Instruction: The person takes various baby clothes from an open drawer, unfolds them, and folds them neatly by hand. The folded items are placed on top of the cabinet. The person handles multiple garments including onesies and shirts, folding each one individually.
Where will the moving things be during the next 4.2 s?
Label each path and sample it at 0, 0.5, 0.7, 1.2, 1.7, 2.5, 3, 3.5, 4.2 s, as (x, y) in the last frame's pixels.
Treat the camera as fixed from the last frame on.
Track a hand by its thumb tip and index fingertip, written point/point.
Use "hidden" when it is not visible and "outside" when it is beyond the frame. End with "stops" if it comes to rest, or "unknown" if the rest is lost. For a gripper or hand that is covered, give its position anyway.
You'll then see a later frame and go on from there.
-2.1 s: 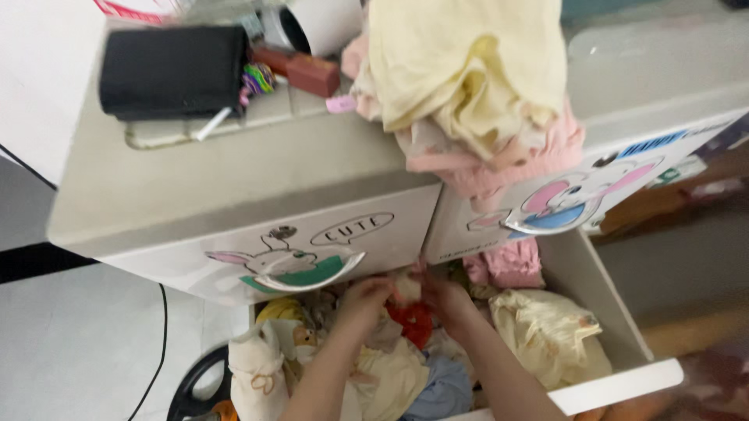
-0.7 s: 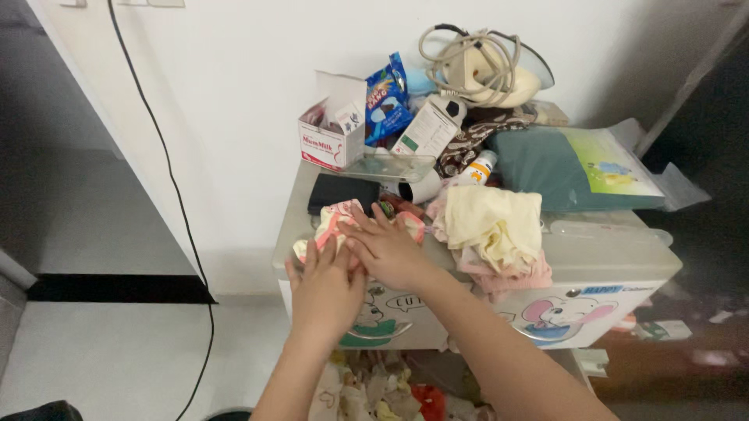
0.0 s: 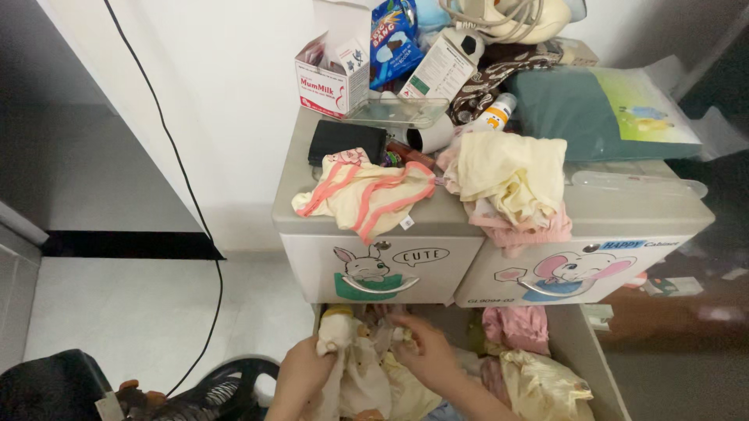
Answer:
white baby shirt with pale pink sleeves: hidden hidden hidden hidden hidden (562, 302) (601, 318) (663, 320) outside
white teddy bear print cloth: (357, 368) (351, 351) (359, 350) (342, 341) (345, 331) (350, 324) stops
left hand: (337, 352)/(328, 347) (329, 322)/(311, 306) (353, 331)/(324, 290) (399, 347)/(382, 317) (394, 354)/(394, 339) (498, 320)/(491, 305) (560, 287)/(581, 304) (642, 320)/(650, 283) (734, 353)/(742, 283)
right hand: (395, 350)/(394, 319) (377, 375)/(404, 326) (383, 408)/(385, 376) (461, 338)/(458, 340) (409, 350)/(414, 344) (680, 320)/(655, 310) outside outside outside

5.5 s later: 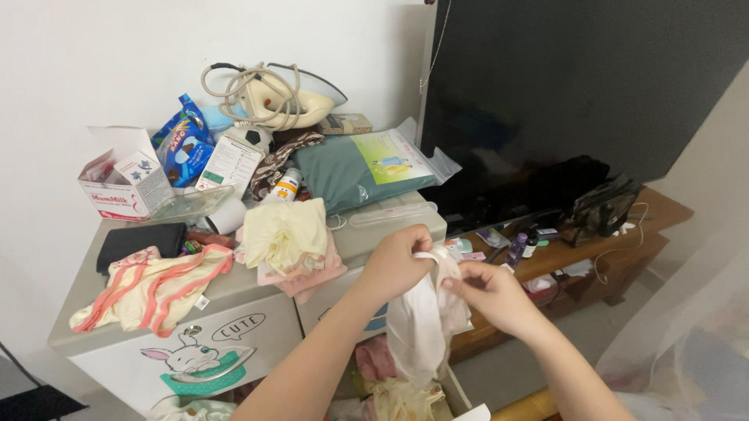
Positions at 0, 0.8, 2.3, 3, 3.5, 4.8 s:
white baby shirt with pale pink sleeves: (425, 313) (468, 329) (456, 317) (449, 295) (442, 293) (403, 303)
left hand: (430, 262)/(422, 254) (404, 332)/(410, 324) (413, 260)/(428, 265) (406, 250)/(404, 262) (444, 255)/(422, 242) (401, 284)/(409, 266)
right hand: (446, 285)/(440, 282) (482, 258)/(489, 274) (438, 295)/(436, 269) (459, 240)/(453, 256) (460, 241)/(454, 258) (494, 326)/(458, 321)

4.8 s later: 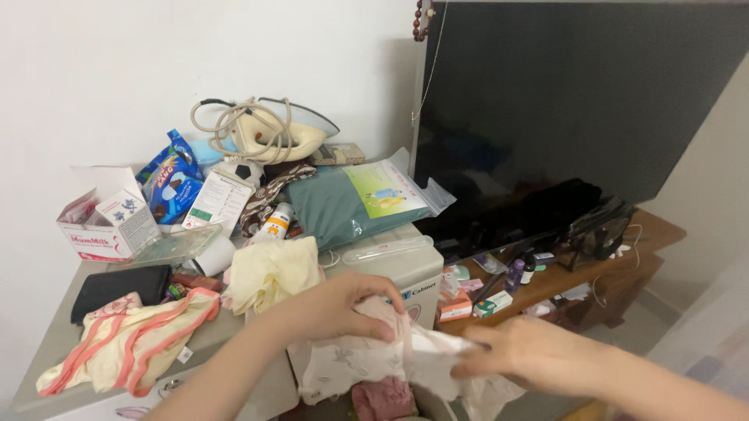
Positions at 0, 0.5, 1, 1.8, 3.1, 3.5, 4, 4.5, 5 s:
white baby shirt with pale pink sleeves: (398, 354) (414, 367) (420, 340) (390, 344) (404, 322) (406, 322) (410, 331) (401, 341) (449, 318)
left hand: (395, 335)/(403, 314) (377, 358)/(405, 350) (372, 342)/(372, 327) (387, 287)/(374, 280) (390, 285)/(393, 240) (414, 259)/(399, 241) (430, 316)/(417, 248) (396, 313)/(427, 245) (390, 314)/(400, 297)
right hand: (495, 376)/(457, 371) (481, 359)/(475, 348) (429, 318)/(423, 310) (406, 308)/(409, 314) (424, 293)/(428, 297) (415, 277)/(409, 276) (419, 254)/(407, 281) (405, 293)/(412, 245) (410, 270)/(410, 276)

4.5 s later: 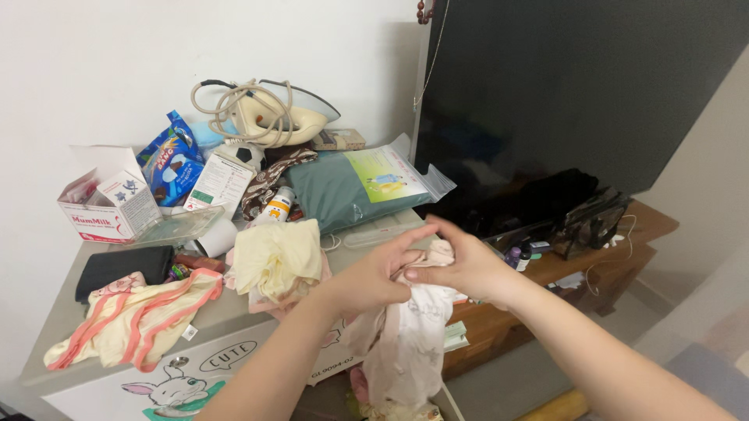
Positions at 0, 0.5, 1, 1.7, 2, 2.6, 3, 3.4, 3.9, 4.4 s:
folded pale yellow garment: (276, 257) (276, 257) (276, 257) (276, 257) (276, 257) (276, 257) (276, 257) (291, 273) (303, 269) (220, 266)
white baby shirt with pale pink sleeves: (407, 325) (455, 304) (443, 307) (431, 333) (437, 316) (389, 330) (367, 328) (417, 290) (424, 276) (344, 254)
left hand: (402, 297)/(433, 231) (395, 299)/(404, 284) (403, 274)/(408, 279) (435, 301)/(444, 297) (408, 300)/(438, 311) (373, 296)/(386, 296) (334, 311)/(343, 300) (279, 242)/(247, 215) (294, 268)/(266, 242) (183, 242)/(195, 228)
right hand: (411, 279)/(417, 232) (417, 255)/(416, 262) (428, 224)/(430, 233) (412, 232)/(419, 250) (430, 212)/(439, 235) (388, 361)/(370, 272) (368, 328)/(360, 310) (434, 270)/(412, 266) (435, 263)/(419, 261) (344, 227)/(325, 234)

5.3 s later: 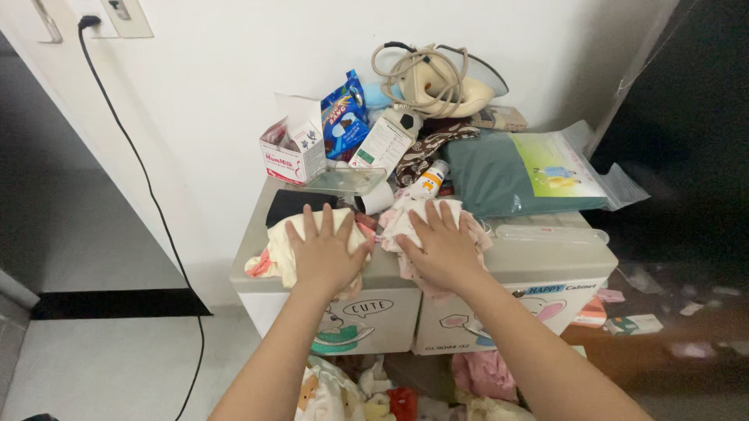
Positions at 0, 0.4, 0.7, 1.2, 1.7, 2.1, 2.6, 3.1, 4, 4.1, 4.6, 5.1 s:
cream baby garment with blue trim: hidden hidden hidden hidden hidden (380, 363) (361, 383) (364, 381) (395, 378) (403, 366) (411, 393) (368, 358)
left hand: (369, 243)/(349, 211) (385, 316)/(373, 321) outside/(365, 372) outside/(327, 409) outside/(328, 415) (359, 414)/(351, 389) (334, 353)/(331, 358) (373, 359)/(365, 339) (343, 387)/(347, 371) (350, 396)/(346, 374) (388, 356)/(403, 359) (332, 320)/(368, 316)
right hand: (401, 243)/(415, 213) (399, 275)/(394, 245) (405, 377)/(396, 354) (385, 396)/(375, 369) (365, 408)/(369, 389) (391, 354)/(391, 350) (389, 387)/(388, 399) (372, 372)/(371, 364) (453, 323)/(434, 319) (444, 327)/(426, 327) (424, 313)/(400, 326) (426, 342)/(374, 357)

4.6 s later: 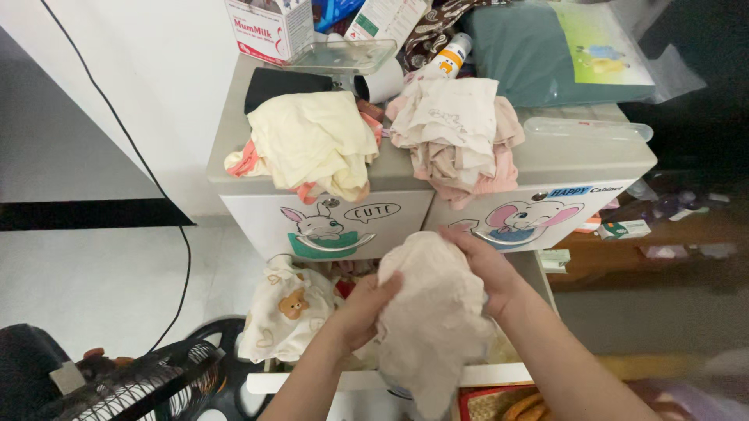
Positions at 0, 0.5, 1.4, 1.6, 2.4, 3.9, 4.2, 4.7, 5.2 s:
cream baby garment with blue trim: (431, 313) (384, 280) (398, 281) (406, 286) (408, 275) (372, 306) (393, 308) (356, 309) (295, 309)
left hand: (405, 277)/(418, 278) (340, 240)/(381, 234) (323, 261)/(330, 273) (332, 280)/(335, 277) (329, 243)/(341, 245) (361, 278)/(381, 279) (362, 286)/(386, 285) (342, 294)/(344, 282) (282, 302)/(254, 283)
right hand: (447, 229)/(417, 244) (450, 261)/(389, 278) (483, 244)/(475, 246) (480, 239)/(474, 242) (486, 234)/(480, 237) (363, 372)/(338, 367) (379, 271)/(385, 247) (355, 264)/(367, 267) (375, 340)/(387, 314)

